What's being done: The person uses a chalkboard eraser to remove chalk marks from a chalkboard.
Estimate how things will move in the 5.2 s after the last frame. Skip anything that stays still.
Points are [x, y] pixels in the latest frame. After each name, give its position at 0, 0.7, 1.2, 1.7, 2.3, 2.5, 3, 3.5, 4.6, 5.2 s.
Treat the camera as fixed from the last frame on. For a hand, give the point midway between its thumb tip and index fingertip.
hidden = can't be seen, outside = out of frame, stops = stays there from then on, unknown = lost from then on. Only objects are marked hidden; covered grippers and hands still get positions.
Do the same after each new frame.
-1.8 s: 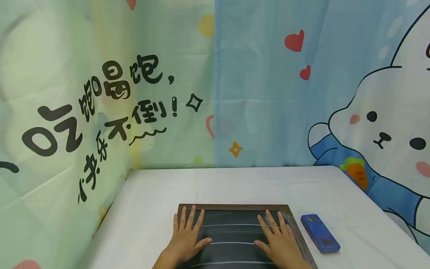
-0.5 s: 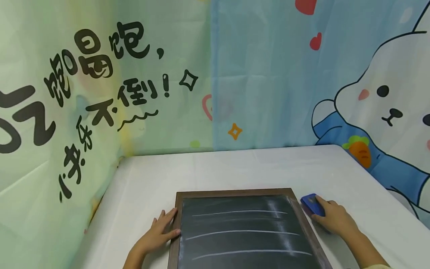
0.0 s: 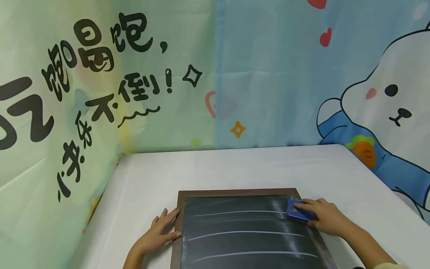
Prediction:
blue chalkboard eraser: [304, 211] [215, 215] [217, 213] [281, 212] [261, 210] [236, 211] [200, 218] [273, 207] [288, 230] [198, 236]
right hand: [308, 208] [226, 211] [229, 211] [285, 210] [266, 209] [243, 210] [214, 215] [276, 207] [291, 229] [211, 234]

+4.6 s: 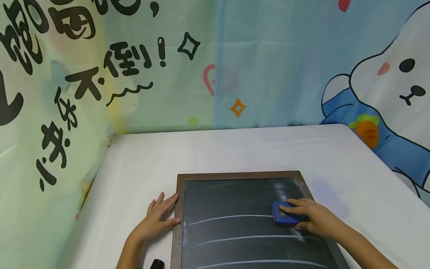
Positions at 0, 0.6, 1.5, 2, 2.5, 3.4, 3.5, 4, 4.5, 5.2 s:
blue chalkboard eraser: [290, 214] [198, 222] [292, 216] [218, 215] [217, 215] [297, 229] [297, 229] [233, 233] [200, 240] [301, 236]
right hand: [292, 212] [212, 219] [294, 215] [229, 214] [231, 213] [303, 227] [302, 228] [242, 230] [213, 238] [307, 235]

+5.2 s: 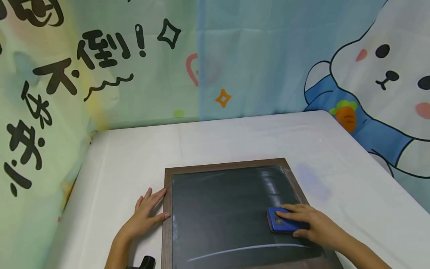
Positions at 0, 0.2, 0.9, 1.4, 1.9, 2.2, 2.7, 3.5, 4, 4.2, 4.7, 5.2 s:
blue chalkboard eraser: [286, 220] [283, 220] [194, 233] [189, 234] [255, 223] [287, 218] [296, 241] [216, 249] [192, 256] [217, 251] [296, 243] [230, 249]
right hand: [291, 218] [287, 217] [209, 230] [202, 232] [262, 221] [291, 217] [299, 237] [227, 245] [207, 252] [230, 246] [299, 241] [239, 245]

